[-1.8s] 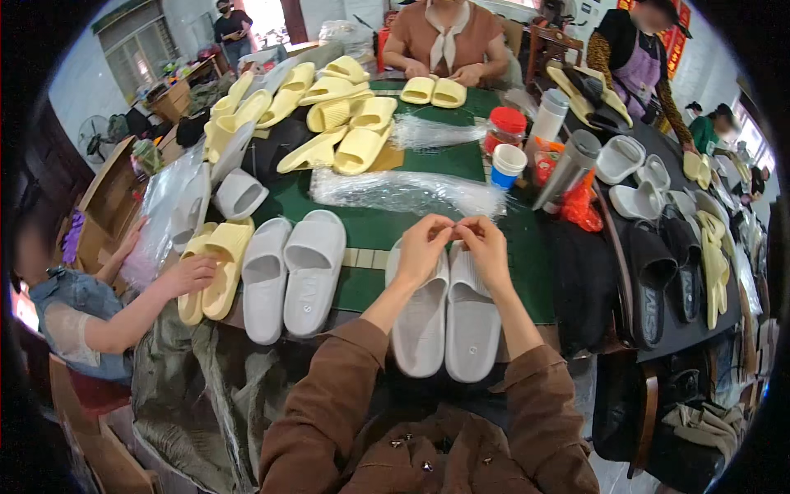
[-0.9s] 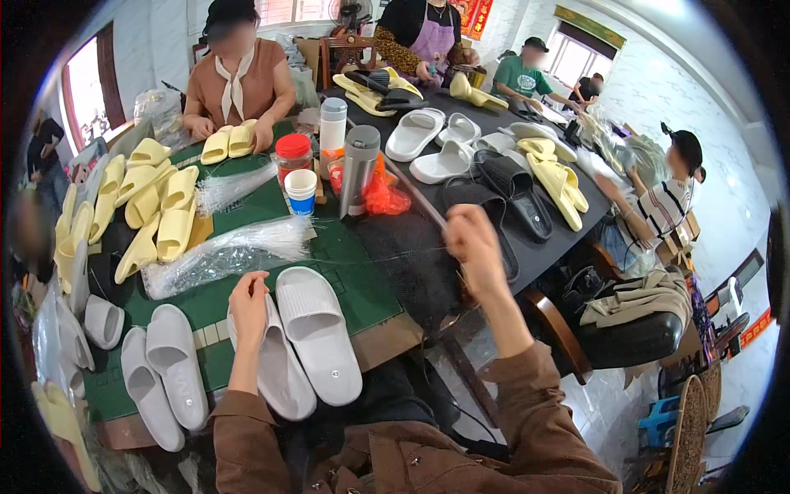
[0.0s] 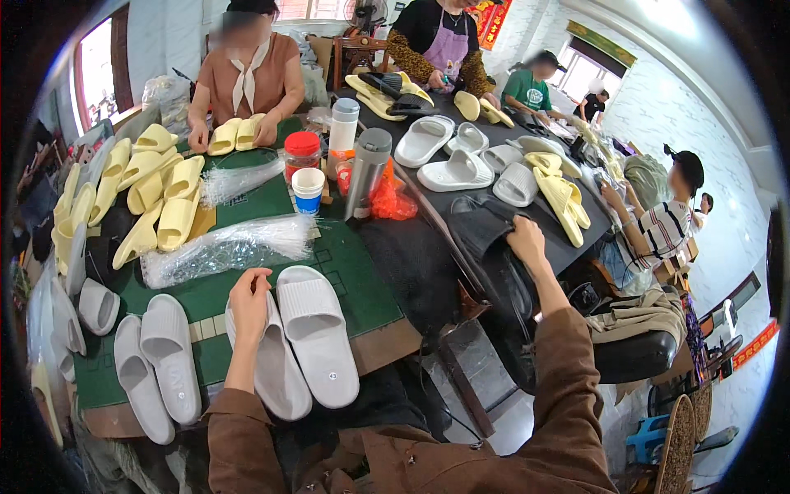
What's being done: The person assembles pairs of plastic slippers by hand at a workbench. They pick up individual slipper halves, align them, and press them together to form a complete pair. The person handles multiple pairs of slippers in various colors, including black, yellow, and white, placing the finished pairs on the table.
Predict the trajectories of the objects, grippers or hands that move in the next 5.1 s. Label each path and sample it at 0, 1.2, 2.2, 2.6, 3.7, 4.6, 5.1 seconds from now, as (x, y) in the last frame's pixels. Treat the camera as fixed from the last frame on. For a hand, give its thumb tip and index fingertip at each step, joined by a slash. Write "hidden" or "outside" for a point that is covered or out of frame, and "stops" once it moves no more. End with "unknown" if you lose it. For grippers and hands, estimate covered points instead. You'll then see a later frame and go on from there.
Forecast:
light grey slipper (left foot): (276, 364) (230, 357) (153, 380) stops
light grey slipper (right foot): (316, 335) (291, 344) (188, 349) (193, 365) stops
black slipper (left foot): (488, 253) (500, 264) (277, 353) stops
black slipper (right foot): (518, 235) (512, 232) (291, 308) (285, 339) stops
left hand: (261, 276)/(266, 274) (276, 361)/(263, 343) (202, 375)/(187, 352) (277, 333)/(257, 307) (273, 320)/(262, 303) (282, 320)/(265, 302) (290, 321)/(273, 303)
right hand: (515, 232)/(517, 228) (521, 244)/(519, 228) (297, 319)/(301, 305) (345, 307)/(332, 304) (298, 214)/(289, 213) (323, 243)/(318, 238) (323, 245)/(322, 243)

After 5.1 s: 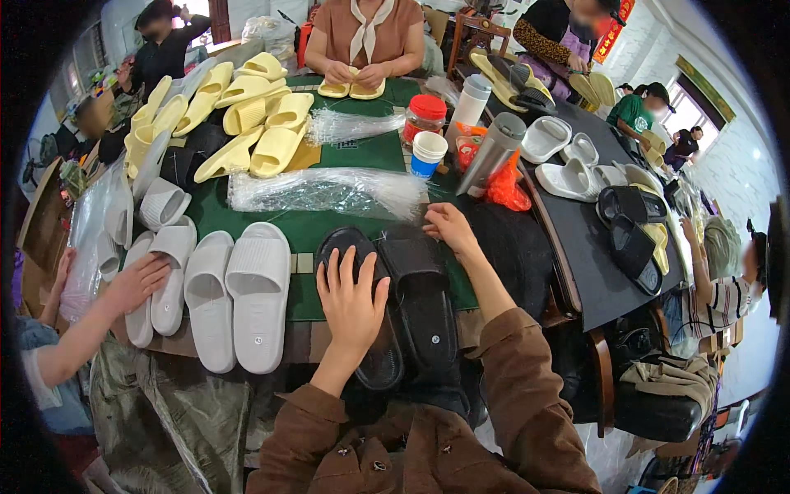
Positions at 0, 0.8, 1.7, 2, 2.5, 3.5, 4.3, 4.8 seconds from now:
thin clear plastic tie: hidden (429, 237) (393, 317) (381, 340) (416, 401) (377, 325) (380, 322) (387, 304)
right hand: (427, 211)/(425, 210) (436, 241)/(431, 237) (423, 337)/(409, 328) (432, 429)/(424, 426) (472, 343)/(462, 336) (386, 325)/(378, 319) (409, 296)/(410, 284) (405, 276)/(402, 277)

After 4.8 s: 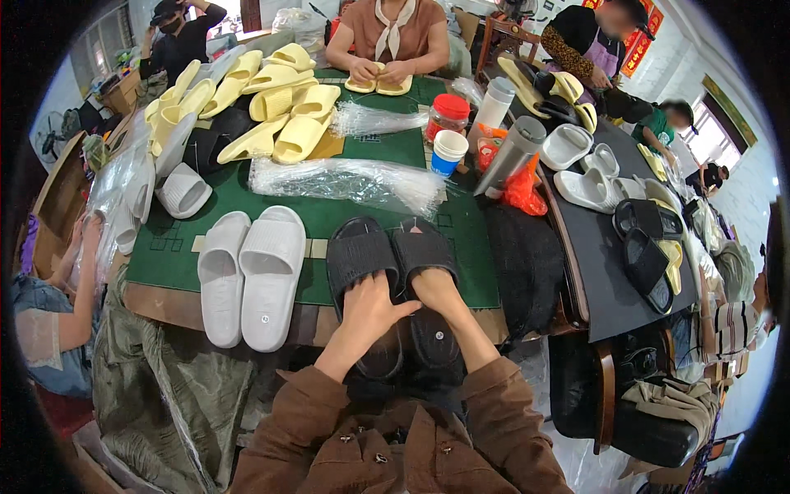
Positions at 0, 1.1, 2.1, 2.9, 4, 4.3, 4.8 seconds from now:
black slipper (left foot): (365, 290) (364, 292) (370, 290) (367, 290) (372, 307) stops
thin clear plastic tie: (397, 296) (398, 248) (407, 227) (379, 224) (395, 221) (399, 217) (393, 214)
left hand: (416, 304)/(381, 274) (416, 282)/(394, 286) (417, 279)/(395, 275) (418, 282)/(393, 289) (390, 219)/(390, 219) (393, 222)/(392, 220) (380, 217)/(382, 215)
right hand: (418, 271)/(414, 272) (448, 237)/(448, 234) (439, 226)/(446, 227) (374, 217)/(377, 217) (403, 217)/(399, 206) (404, 217)/(395, 210) (415, 209)/(403, 202)

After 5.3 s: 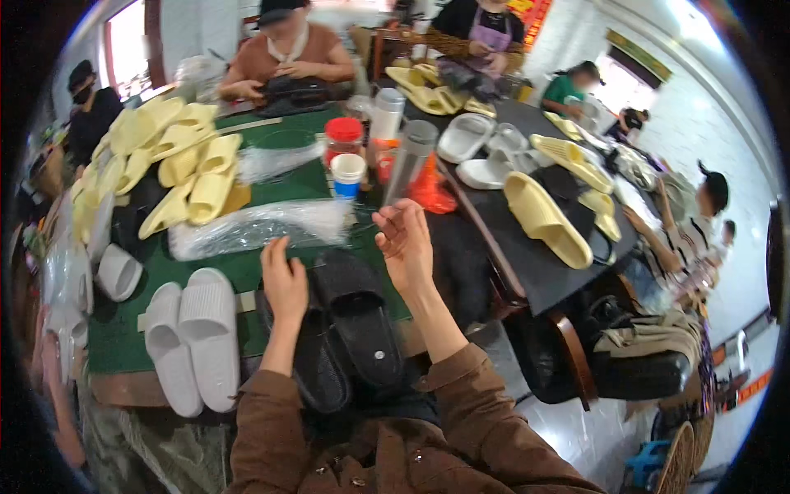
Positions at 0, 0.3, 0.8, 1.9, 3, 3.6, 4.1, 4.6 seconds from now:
black slipper (left foot): (311, 346) (311, 346) (311, 346) (298, 317) (239, 333) (172, 341) stops
black slipper (right foot): (358, 316) (358, 316) (358, 316) (358, 316) (301, 328) (225, 338) (215, 345) (215, 345)
yellow slipper (left foot): (546, 219) (549, 221) (529, 228) (550, 179) (483, 257) (313, 312) (291, 337) (292, 335)
yellow slipper (right foot): (573, 162) (573, 162) (573, 162) (587, 183) (492, 229) (338, 268) (334, 293) (344, 319)
thin clear plastic tie: (323, 297) (332, 324) (332, 324) (332, 324) hidden hidden hidden hidden
left hand: (294, 260)/(287, 238) (299, 260)/(297, 241) (295, 261)/(299, 249) (331, 356)/(331, 327) (282, 358)/(277, 327) (201, 362)/(196, 336) (272, 360)/(257, 330) (278, 332)/(268, 297)
right hand: (419, 209)/(404, 207) (562, 236)/(560, 228) (558, 227)/(554, 211) (566, 165)/(568, 165) (508, 241)/(497, 231) (336, 284)/(340, 280) (357, 280)/(358, 262) (375, 310)/(371, 283)

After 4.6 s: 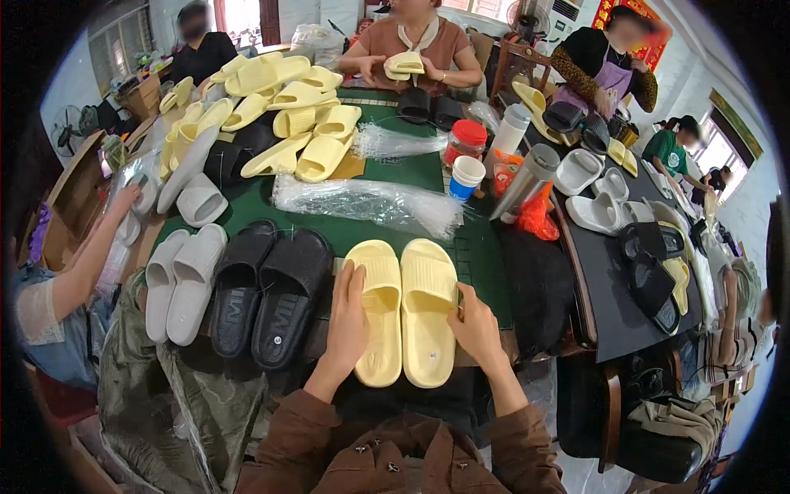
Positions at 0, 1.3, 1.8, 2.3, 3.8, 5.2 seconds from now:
yellow slipper (left foot): (375, 311) (396, 305) (396, 305) (396, 305) (396, 305) (383, 306)
yellow slipper (right foot): (428, 311) (452, 306) (452, 306) (452, 306) (452, 306) (440, 305)
thin clear plastic tie: hidden (440, 363) (448, 400) (443, 402) (446, 363) (410, 329)
left hand: (360, 305)/(362, 269) (435, 365)/(445, 336) (412, 356)/(428, 353) (408, 357)/(423, 352) (360, 344)/(378, 343) (402, 326)/(386, 300)
right hand: (458, 312)/(462, 285) (461, 341)/(448, 335) (533, 268)/(550, 248) (529, 270)/(546, 247) (501, 351)/(485, 326) (428, 340)/(423, 334)

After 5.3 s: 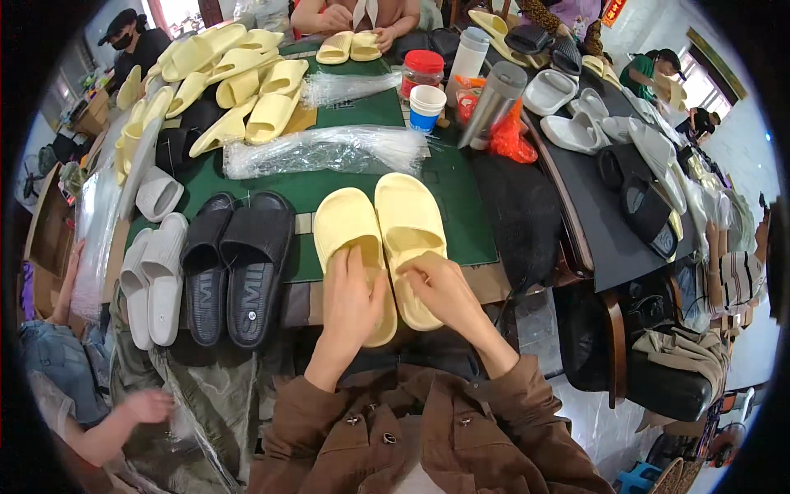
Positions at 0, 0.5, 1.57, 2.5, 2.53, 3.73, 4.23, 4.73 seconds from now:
yellow slipper (left foot): (352, 257) (353, 259) (357, 261) (358, 272) stops
thin clear plastic tie: (385, 274) (382, 248) (374, 200) (373, 187) (372, 185) (370, 173) stops
left hand: (380, 274)/(357, 248) (396, 258)/(374, 242) (400, 240)/(379, 247) (373, 222)/(364, 212) (369, 207)/(361, 198) (367, 177)/(366, 180) (369, 180)/(369, 181) (361, 177)/(361, 177)
right hand: (408, 279)/(403, 271) (387, 246)/(386, 247) (383, 184)/(396, 183) (380, 161)/(377, 165) (381, 161)/(378, 165) (376, 174)/(374, 167) stops

